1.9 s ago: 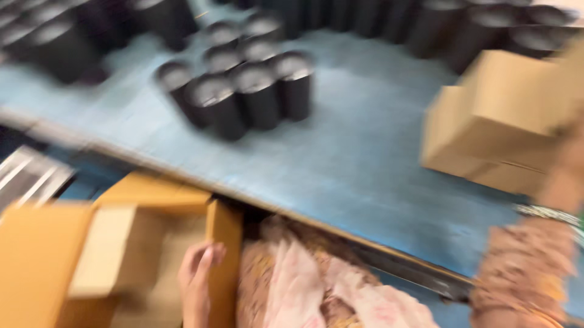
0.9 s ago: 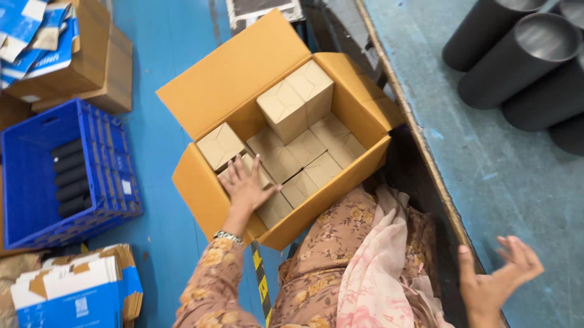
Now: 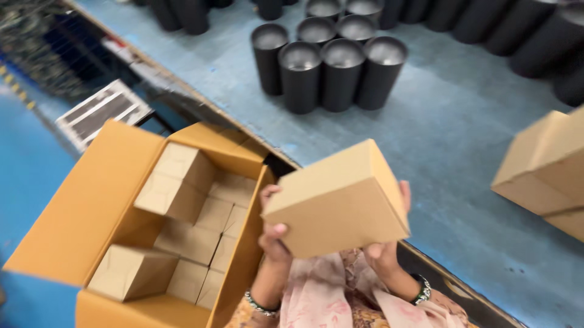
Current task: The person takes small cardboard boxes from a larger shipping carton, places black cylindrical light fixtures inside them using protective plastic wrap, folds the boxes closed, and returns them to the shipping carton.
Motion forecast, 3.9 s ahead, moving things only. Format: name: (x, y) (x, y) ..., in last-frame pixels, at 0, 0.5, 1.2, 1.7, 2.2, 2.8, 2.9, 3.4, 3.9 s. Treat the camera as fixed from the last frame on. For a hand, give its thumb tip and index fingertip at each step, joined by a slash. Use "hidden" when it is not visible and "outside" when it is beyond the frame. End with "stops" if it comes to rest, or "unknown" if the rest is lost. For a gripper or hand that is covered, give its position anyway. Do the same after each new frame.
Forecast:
small brown cardboard box: (336, 200) (423, 184) (442, 180) (425, 182) (412, 184) (427, 177) (428, 178) (426, 176) (415, 177)
black cylindrical light fixture: hidden hidden hidden hidden hidden hidden hidden (452, 174) (428, 177)
clear plastic bag: hidden hidden hidden hidden hidden hidden hidden (456, 175) (431, 181)
left hand: (283, 228)/(280, 186) (336, 200)/(334, 185) (451, 207)/(475, 165) (440, 122)/(457, 111) (373, 157)/(378, 151) (416, 215)/(444, 170) (417, 212)/(455, 166) (415, 206)/(444, 178) (401, 227)/(396, 204)
right hand: (370, 248)/(403, 187) (402, 211)/(469, 200) (405, 213)/(464, 214) (399, 214)/(462, 217) (397, 215)/(460, 214) (455, 181)/(464, 153) (465, 177)/(469, 150) (479, 165)/(479, 143) (470, 170)/(456, 159)

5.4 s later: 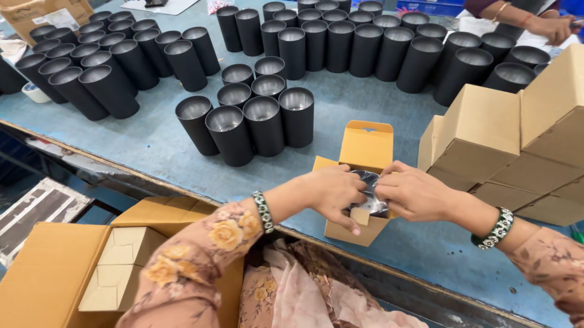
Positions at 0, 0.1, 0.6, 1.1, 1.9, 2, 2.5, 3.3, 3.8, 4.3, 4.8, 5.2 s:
small brown cardboard box: (360, 208) (361, 209) (359, 208) (361, 206) (329, 181) (326, 180) (360, 204) (364, 206) (364, 206) (364, 206) (364, 201) (359, 197)
black cylindrical light fixture: (367, 190) (367, 190) (367, 190) (367, 190) (323, 185) (317, 187) (272, 108) (227, 123) (260, 151) (255, 143) stops
clear plastic bag: (370, 193) (369, 195) (372, 193) (383, 196) (323, 191) (319, 188) (348, 127) (370, 171) (364, 179) (370, 182) (382, 196) (358, 193)
left hand: (354, 236)/(353, 205) (348, 233)/(348, 202) (363, 190)/(363, 188) (377, 212)/(396, 153) (332, 215)/(327, 207) (326, 221)/(318, 208) (266, 172)/(246, 164) (228, 165)/(212, 156) (262, 166)/(260, 155) (316, 172)/(309, 128) (364, 214)/(376, 213) (305, 141)/(315, 137)
right hand: (389, 203)/(388, 201) (390, 205)/(390, 198) (381, 204)/(373, 200) (417, 213)/(421, 199) (323, 227)/(347, 175) (319, 227)/(345, 176) (356, 228)/(368, 200) (405, 191)/(388, 175) (374, 205)/(368, 191) (426, 203)/(426, 169) (411, 213)/(416, 185) (384, 240)/(419, 184)

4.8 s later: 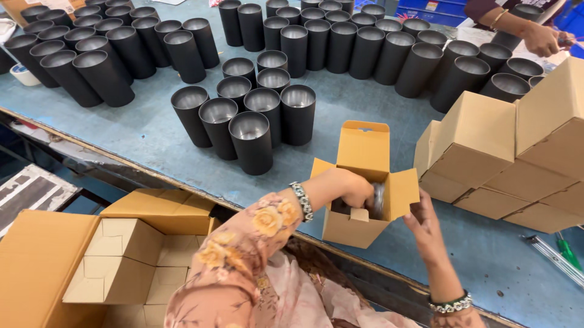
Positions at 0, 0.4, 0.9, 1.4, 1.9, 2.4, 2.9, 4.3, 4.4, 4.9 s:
small brown cardboard box: (358, 202) (354, 198) (348, 199) (345, 191) (345, 192) (345, 188) (343, 185) (341, 180) (341, 183) (334, 196)
clear plastic bag: (375, 198) (353, 194) hidden hidden hidden hidden hidden hidden hidden hidden
left hand: (358, 215)/(369, 214) (304, 140)/(314, 136) (343, 181)/(340, 159) (335, 170)/(336, 156) (341, 190)/(335, 158) (346, 195)/(341, 183) (346, 215)/(348, 198) (346, 205)/(346, 194) (346, 203)/(345, 195) (324, 205)/(326, 196)
right hand: (404, 214)/(409, 188) (378, 241)/(413, 187) (350, 220)/(357, 191) (359, 218)/(364, 219) (357, 223)/(358, 216) (355, 222)/(359, 216) (357, 215)/(369, 208) (353, 204)/(357, 177) (351, 208)/(346, 167) (339, 216)/(317, 166)

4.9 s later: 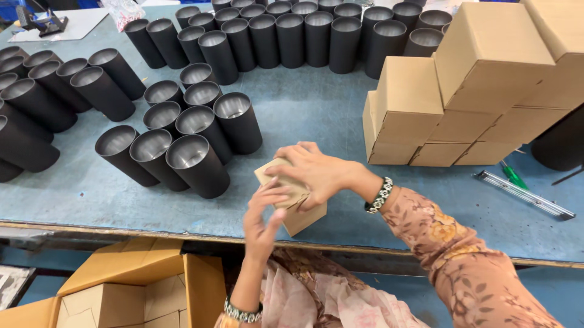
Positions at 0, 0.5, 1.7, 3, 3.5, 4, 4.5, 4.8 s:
small brown cardboard box: (294, 196) (416, 82) hidden hidden hidden (395, 86) stops
small brown cardboard box: outside outside outside outside (199, 293) (301, 207) (289, 195) (292, 193)
left hand: (284, 209)/(284, 199) (219, 277)/(226, 267) (186, 305)/(184, 298) outside outside/(155, 300) (259, 242)/(254, 226) (296, 234)/(279, 208) (296, 238)/(282, 216)
right hand: (304, 214)/(268, 172) (394, 125)/(472, 102) (322, 209)/(337, 184) (286, 239)/(285, 211) (275, 282)/(271, 219) (314, 243)/(341, 185) (301, 226)/(325, 177) (302, 226)/(326, 177)

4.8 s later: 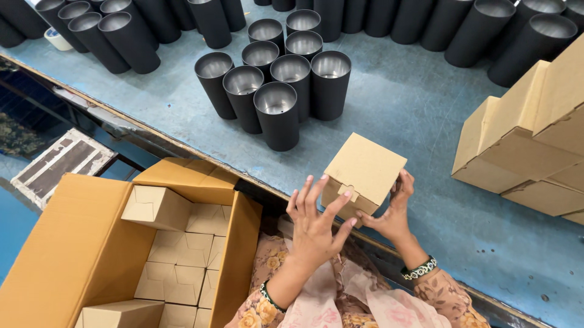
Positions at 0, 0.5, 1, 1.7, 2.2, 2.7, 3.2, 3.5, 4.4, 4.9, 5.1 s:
small brown cardboard box: (363, 175) (360, 176) (358, 176) (359, 187) (369, 188) (366, 191) (362, 190) (365, 188) (373, 188) (375, 177) (375, 179)
black cylindrical light fixture: hidden hidden hidden hidden hidden hidden hidden (368, 184) (369, 187) (389, 183) (389, 183)
clear plastic bag: hidden hidden hidden hidden hidden hidden hidden (370, 184) (375, 188) (383, 168) (384, 166)
left hand: (353, 220)/(348, 194) (355, 199)/(334, 173) (348, 210)/(329, 194) (355, 235)/(352, 230) (354, 235)/(354, 229) (353, 235)/(352, 228) (360, 196)/(348, 162) (337, 161)/(335, 149) (330, 185)/(342, 174) (337, 169)/(336, 154) (366, 175)/(368, 164)
right hand: (356, 211)/(402, 171) (356, 208)/(401, 169) (356, 210)/(400, 169) (358, 218)/(365, 167) (402, 128)/(397, 107) (371, 160)/(368, 152) (371, 215)/(365, 184) (381, 214)/(369, 171) (362, 248)/(404, 205) (398, 201)/(408, 171) (378, 209)/(385, 189)

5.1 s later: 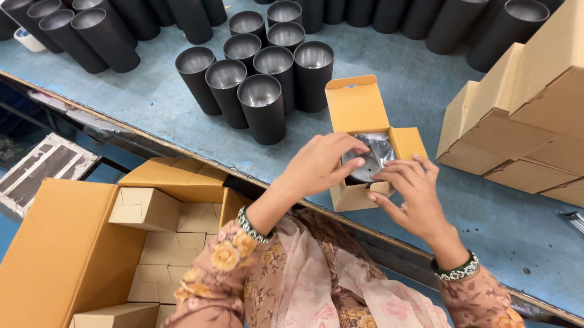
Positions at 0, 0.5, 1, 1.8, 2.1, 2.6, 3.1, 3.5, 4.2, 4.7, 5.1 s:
small brown cardboard box: (367, 166) (368, 167) (366, 167) (365, 172) (365, 172) (365, 172) (356, 173) (364, 169) (368, 192) (375, 184) (414, 170)
black cylindrical light fixture: (370, 159) (370, 159) (370, 159) (370, 159) (370, 159) (370, 159) (374, 190) (361, 182) (310, 208) (283, 185) (241, 143)
clear plastic bag: (375, 154) (378, 159) (377, 160) (380, 161) (368, 153) (378, 181) (376, 177) (344, 174) (308, 202) (316, 179) (405, 134)
left hand: (358, 163)/(360, 152) (365, 178)/(363, 173) (370, 195)/(371, 190) (349, 185)/(365, 184) (385, 207)/(383, 200) (377, 178)/(376, 150) (378, 159)/(378, 157) (355, 190)/(363, 189) (323, 216)/(325, 206) (264, 192)/(268, 184) (241, 164)/(230, 160)
right hand: (371, 197)/(377, 177) (376, 197)/(385, 191) (396, 182)/(388, 170) (441, 155)/(426, 144) (411, 180)/(390, 171) (418, 178)/(410, 174) (383, 203)/(379, 159) (369, 213)/(379, 155) (339, 230)/(322, 175) (352, 215)/(357, 158) (403, 192)/(434, 165)

